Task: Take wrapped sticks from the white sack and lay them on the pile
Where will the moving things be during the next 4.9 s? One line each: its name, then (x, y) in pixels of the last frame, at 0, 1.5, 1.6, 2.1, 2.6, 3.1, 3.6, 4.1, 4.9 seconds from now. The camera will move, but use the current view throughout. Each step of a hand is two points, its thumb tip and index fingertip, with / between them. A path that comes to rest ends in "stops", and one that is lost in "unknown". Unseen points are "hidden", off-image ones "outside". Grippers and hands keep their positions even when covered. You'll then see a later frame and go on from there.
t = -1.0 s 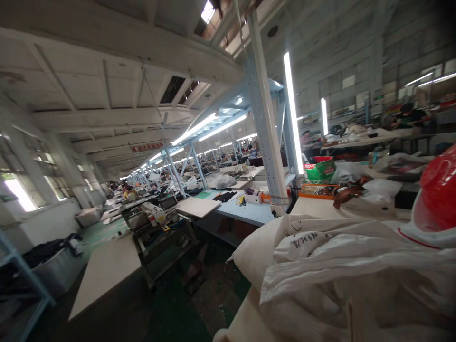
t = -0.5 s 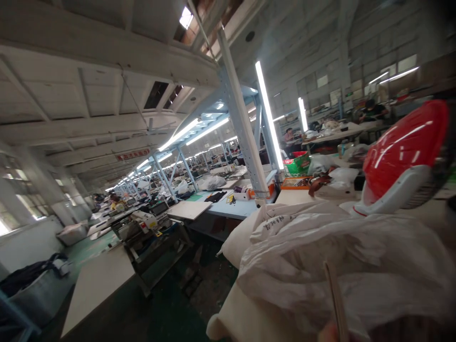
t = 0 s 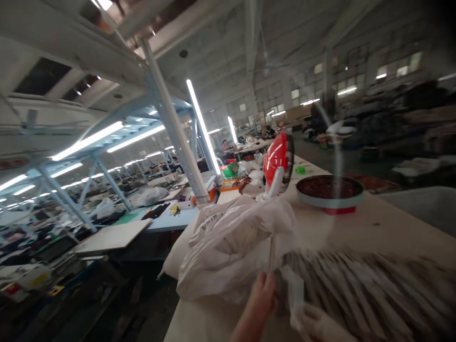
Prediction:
flat beige stick: (271, 260) (280, 308) (282, 300) (293, 305) (290, 303) (295, 311) (320, 299) (277, 285) (313, 257)
stick in white wrapper: (295, 293) (310, 295) (306, 290) (314, 292) (305, 294) (305, 299) (332, 298) (289, 319) hidden
thin white wrapper: hidden hidden hidden hidden hidden hidden hidden (367, 290) (419, 322)
left hand: (276, 272)/(277, 283) (294, 326)/(292, 333) (289, 318)/(288, 320) (304, 324)/(302, 334) (301, 320)/(297, 335) (307, 331)/(306, 336) (336, 319)/(335, 325) (292, 293)/(291, 300) (320, 265)/(321, 273)
right hand: (295, 293)/(294, 300) (299, 309)/(298, 313) (298, 313)/(298, 324) (305, 301)/(296, 311) (323, 288)/(302, 299) (311, 281)/(300, 284) (352, 285)/(349, 295) (357, 288)/(348, 285) (410, 318)/(404, 318)

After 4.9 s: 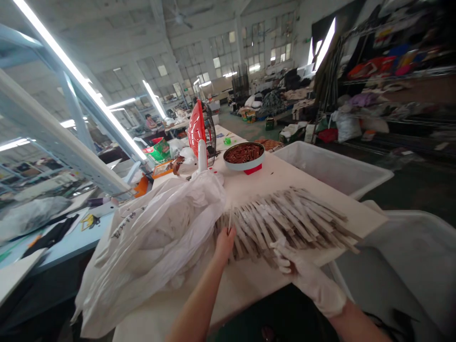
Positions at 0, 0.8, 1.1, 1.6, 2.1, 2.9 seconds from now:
flat beige stick: (229, 224) (214, 276) (226, 265) (214, 275) (231, 291) (226, 265)
thin white wrapper: (281, 247) (237, 254) (245, 265) (244, 257) (239, 255) (243, 249)
left hand: (234, 229)/(235, 235) (222, 272)/(231, 280) (235, 280)/(234, 275) (220, 297)/(228, 295) (235, 313)/(243, 319) (232, 278)/(235, 289)
right hand: (277, 248)/(275, 248) (234, 274)/(226, 267) (249, 263)/(237, 264) (241, 252)/(243, 261) (238, 257)/(235, 263) (239, 260)/(228, 263)

